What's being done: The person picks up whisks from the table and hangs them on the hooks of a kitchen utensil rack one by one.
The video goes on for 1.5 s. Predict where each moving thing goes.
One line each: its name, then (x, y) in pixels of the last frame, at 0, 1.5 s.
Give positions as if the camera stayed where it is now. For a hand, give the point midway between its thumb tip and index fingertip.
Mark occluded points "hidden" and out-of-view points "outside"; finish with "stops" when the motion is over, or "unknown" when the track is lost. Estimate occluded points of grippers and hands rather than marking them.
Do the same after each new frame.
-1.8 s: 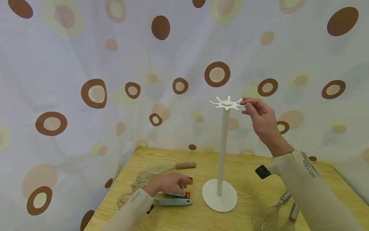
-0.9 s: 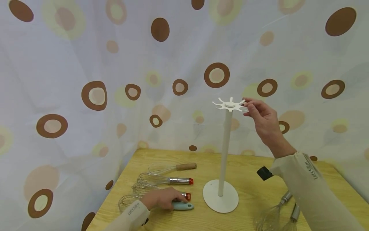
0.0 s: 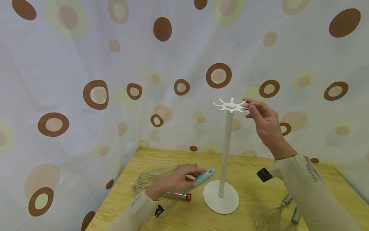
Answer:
whisk with light blue handle: (186, 189) (210, 146)
left hand: (206, 174) (218, 122)

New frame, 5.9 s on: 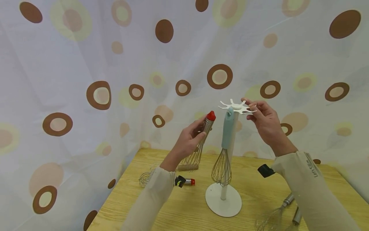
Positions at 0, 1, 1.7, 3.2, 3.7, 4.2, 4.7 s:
steel whisk with red cap: (201, 141) (212, 138) (219, 143) stops
steel whisk with red cap: (174, 182) (174, 182) (174, 182) (170, 181) (171, 177) (180, 167) (191, 155)
left hand: (210, 124) (220, 119) (210, 125) (190, 178) (194, 173) (200, 159) (202, 139)

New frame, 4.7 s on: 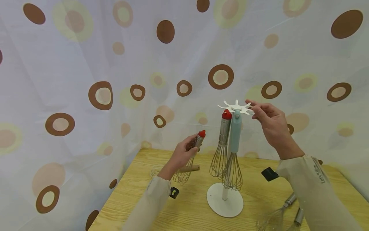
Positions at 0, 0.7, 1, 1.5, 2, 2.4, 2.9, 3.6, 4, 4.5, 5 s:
steel whisk with red cap: (192, 155) (203, 136) (205, 135) (208, 136) (214, 138) (211, 139) (213, 142) stops
left hand: (203, 140) (213, 120) (215, 118) (219, 120) (220, 122) (218, 125) (201, 137) (193, 162) (192, 166) (192, 170) (195, 167)

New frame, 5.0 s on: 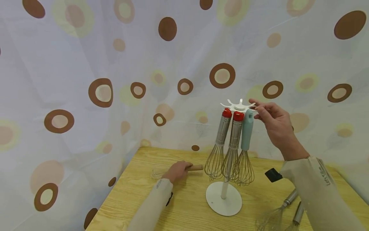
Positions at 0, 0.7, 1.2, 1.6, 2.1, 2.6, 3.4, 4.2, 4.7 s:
whisk with wooden handle: (182, 169) (186, 149) (198, 135) (207, 127) (209, 125) (215, 127) (211, 130) stops
left hand: (195, 166) (197, 141) (204, 125) (211, 119) (216, 117) (219, 120) (213, 120) (223, 109) (226, 111)
right hand: (257, 111) (257, 110) (257, 110) (257, 110) (257, 110) (258, 110) (261, 119) (288, 170) (295, 190)

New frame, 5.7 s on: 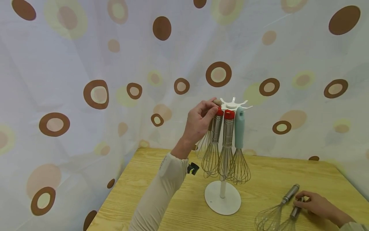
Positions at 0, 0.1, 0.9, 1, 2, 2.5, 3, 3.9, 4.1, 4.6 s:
white utensil rack: (226, 158) (226, 159) (225, 159) (225, 159) (221, 160) stops
small all-steel whisk: (293, 218) (293, 218) (295, 213) (294, 211) (266, 172) (252, 154) (243, 146) (243, 146) (242, 147) (237, 147)
left hand: (221, 110) (220, 109) (219, 109) (219, 109) (213, 108) (210, 107) (210, 107) (210, 107) (210, 106) (212, 109)
right hand: (295, 196) (295, 196) (296, 188) (295, 185) (270, 150) (256, 133) (244, 126) (244, 127) (241, 128) (239, 130)

